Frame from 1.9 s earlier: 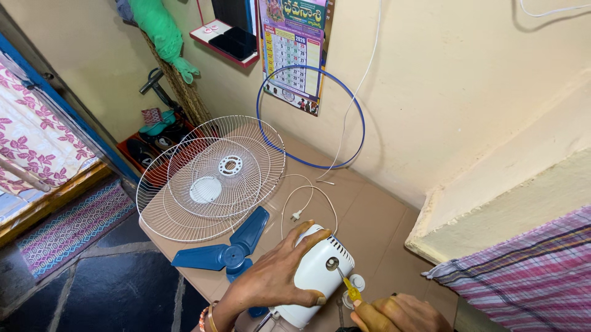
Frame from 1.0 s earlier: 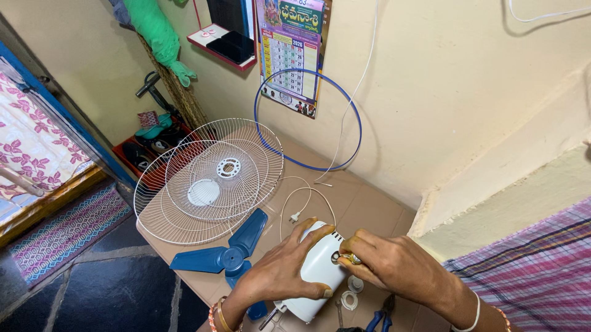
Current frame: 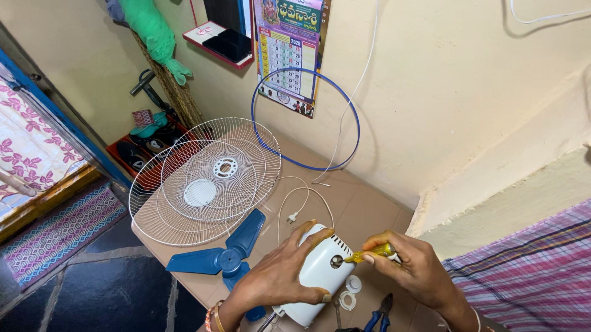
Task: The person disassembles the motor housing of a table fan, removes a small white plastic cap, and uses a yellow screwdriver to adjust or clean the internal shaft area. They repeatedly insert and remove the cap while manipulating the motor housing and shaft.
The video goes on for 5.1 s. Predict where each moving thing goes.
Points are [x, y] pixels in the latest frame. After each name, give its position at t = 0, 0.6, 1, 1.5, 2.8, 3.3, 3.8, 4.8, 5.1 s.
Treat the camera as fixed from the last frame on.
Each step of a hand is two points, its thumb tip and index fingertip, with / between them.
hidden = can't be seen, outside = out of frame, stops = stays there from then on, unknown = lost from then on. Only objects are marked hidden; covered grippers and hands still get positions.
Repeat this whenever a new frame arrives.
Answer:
yellow screwdriver: [368, 255] [375, 254] [374, 252] [378, 243] [369, 274] [362, 281] [360, 277] [365, 277] [361, 281]
left hand: [323, 304]/[327, 229] [325, 306]/[330, 231] [329, 307]/[332, 229] [332, 302]/[329, 227] [319, 247]/[318, 234] [318, 248]/[322, 227] [317, 248]/[309, 247] [321, 249]/[316, 241] [319, 249]/[322, 229]
right hand: [369, 258]/[368, 248] [385, 249]/[378, 246] [390, 245]/[380, 244] [395, 237]/[383, 236] [364, 277]/[372, 265] [354, 286]/[359, 270] [356, 286]/[361, 273] [360, 286]/[362, 271] [358, 295]/[357, 279]

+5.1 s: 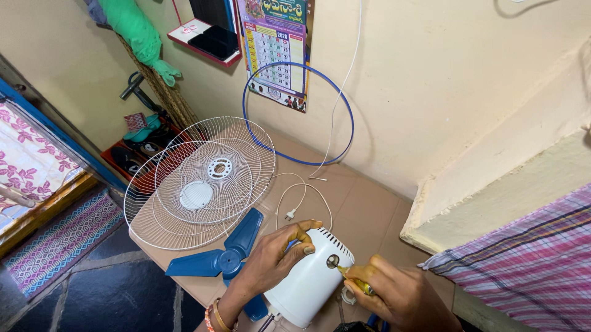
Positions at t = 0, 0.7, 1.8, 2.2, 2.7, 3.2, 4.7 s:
yellow screwdriver: [356, 280] [339, 284] [361, 262] [358, 253] [358, 257] [374, 258] [363, 258]
left hand: [312, 250]/[314, 228] [313, 245]/[311, 235] [316, 244]/[313, 233] [314, 244]/[316, 226] [311, 244]/[311, 230] [312, 246]/[314, 226] [314, 244]/[324, 250]
right hand: [353, 294]/[352, 278] [349, 308]/[340, 296] [356, 271]/[363, 254] [349, 262]/[358, 250] [349, 264]/[356, 255] [379, 258]/[380, 251] [377, 263]/[375, 251]

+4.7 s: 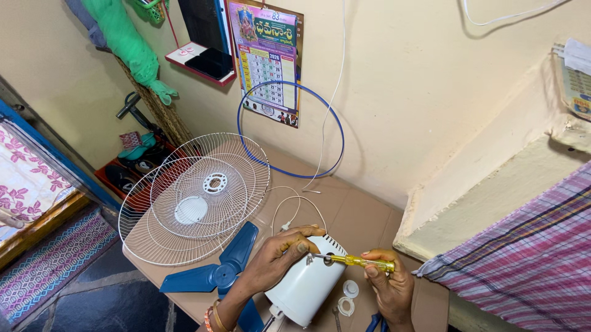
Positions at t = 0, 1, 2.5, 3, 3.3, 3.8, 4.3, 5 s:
table fan body with white motor housing and blue base: [305, 281] [306, 271] [301, 228] [301, 228] [301, 228] [301, 228] [315, 250] [306, 279]
yellow screwdriver: [356, 262] [375, 260] hidden hidden hidden [394, 275] [385, 280] [341, 271]
left hand: [308, 246]/[318, 253] [315, 252]/[316, 248] [132, 148]/[134, 157] [71, 139]/[47, 127] [95, 126]/[100, 135] [295, 211]/[294, 172] [334, 250]/[332, 200] [318, 297]/[320, 230]
right hand: [370, 266]/[368, 255] [391, 271]/[384, 257] unknown

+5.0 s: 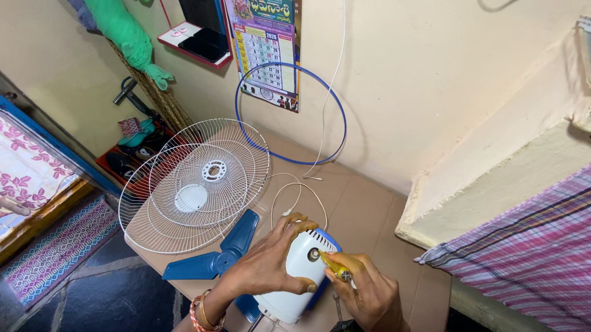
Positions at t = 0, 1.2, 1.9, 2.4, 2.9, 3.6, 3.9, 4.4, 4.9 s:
table fan body with white motor housing and blue base: [297, 276] [281, 276] [272, 281] [273, 280] [271, 282] [261, 283] [263, 285] [261, 285] [261, 300]
yellow screwdriver: [334, 267] [341, 272] [324, 280] [326, 274] [288, 259] [293, 280] [290, 270] [287, 270] [304, 284]
left hand: [309, 293]/[313, 224] [292, 277]/[279, 214] [285, 282]/[261, 218] [288, 279]/[259, 219] [284, 278]/[259, 217] [271, 289]/[240, 217] [273, 288]/[236, 218] [272, 287]/[236, 217] [270, 312]/[248, 230]
right hand: [329, 273]/[336, 255] [340, 281]/[350, 264] [321, 288]/[331, 271] [322, 282]/[330, 264] [286, 266]/[288, 247] [291, 285]/[297, 267] [286, 277]/[289, 258] [283, 275]/[286, 256] [304, 288]/[307, 269]

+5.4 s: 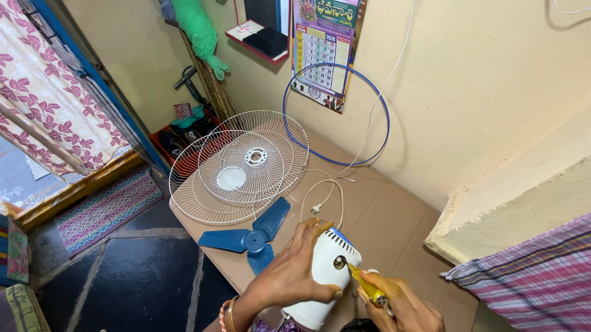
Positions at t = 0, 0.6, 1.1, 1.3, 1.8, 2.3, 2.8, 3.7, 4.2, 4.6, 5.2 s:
table fan body with white motor housing and blue base: [323, 279] [320, 289] [319, 286] [320, 282] [323, 274] [325, 270] [325, 264] [338, 242] [338, 234] stops
yellow screwdriver: [366, 285] [361, 281] [348, 254] [344, 265] [357, 244] [351, 240] [358, 229] [412, 217] [429, 236] [377, 270] [370, 244]
left hand: [334, 296]/[322, 221] [332, 308]/[332, 232] [335, 306]/[337, 229] [336, 300]/[337, 225] [336, 291]/[338, 219] [341, 286]/[341, 216] [345, 275]/[342, 207] [364, 240]/[354, 186] [372, 213]/[361, 185] [361, 190]/[356, 182] [319, 228]/[325, 206]
right hand: [361, 289]/[368, 269] [354, 287]/[361, 267] [341, 264]/[355, 259] [341, 273]/[352, 262] [353, 243]/[358, 252] [345, 249]/[355, 247] [353, 229]/[363, 238] [431, 211]/[418, 209] [439, 237]/[429, 233] [389, 258]/[382, 268] [365, 262]/[365, 256]

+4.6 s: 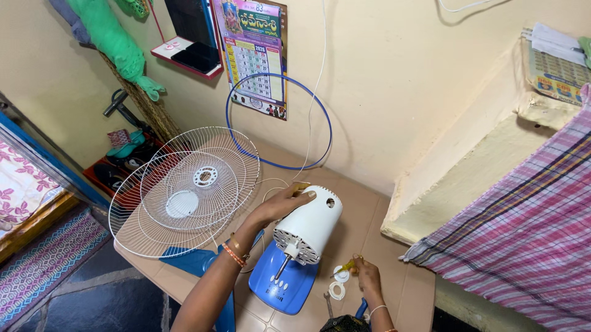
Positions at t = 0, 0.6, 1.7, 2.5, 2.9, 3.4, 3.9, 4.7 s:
table fan body with white motor housing and blue base: [300, 238] [299, 239] [304, 236] [295, 243] [296, 246] [294, 249] [295, 252] [292, 256]
yellow screwdriver: [345, 267] [335, 245] [335, 245] [335, 245] [335, 245] [335, 245] hidden hidden
small white plastic knob cap: hidden [336, 275] [340, 205] [317, 222] [312, 228] [311, 231] [309, 235] [306, 237]
left hand: [313, 197]/[309, 188] [279, 241]/[283, 218] [318, 241]/[307, 189] [300, 273]/[291, 220] [296, 277]/[292, 220] [296, 279]/[291, 217] [294, 281]/[281, 218] [293, 283]/[279, 221]
right hand: [355, 254]/[350, 265] [334, 263]/[333, 257] [340, 210]/[344, 198] [323, 229]/[327, 220] [320, 234]/[322, 227] [322, 238]/[315, 229] [328, 239]/[314, 230] [316, 245]/[309, 236]

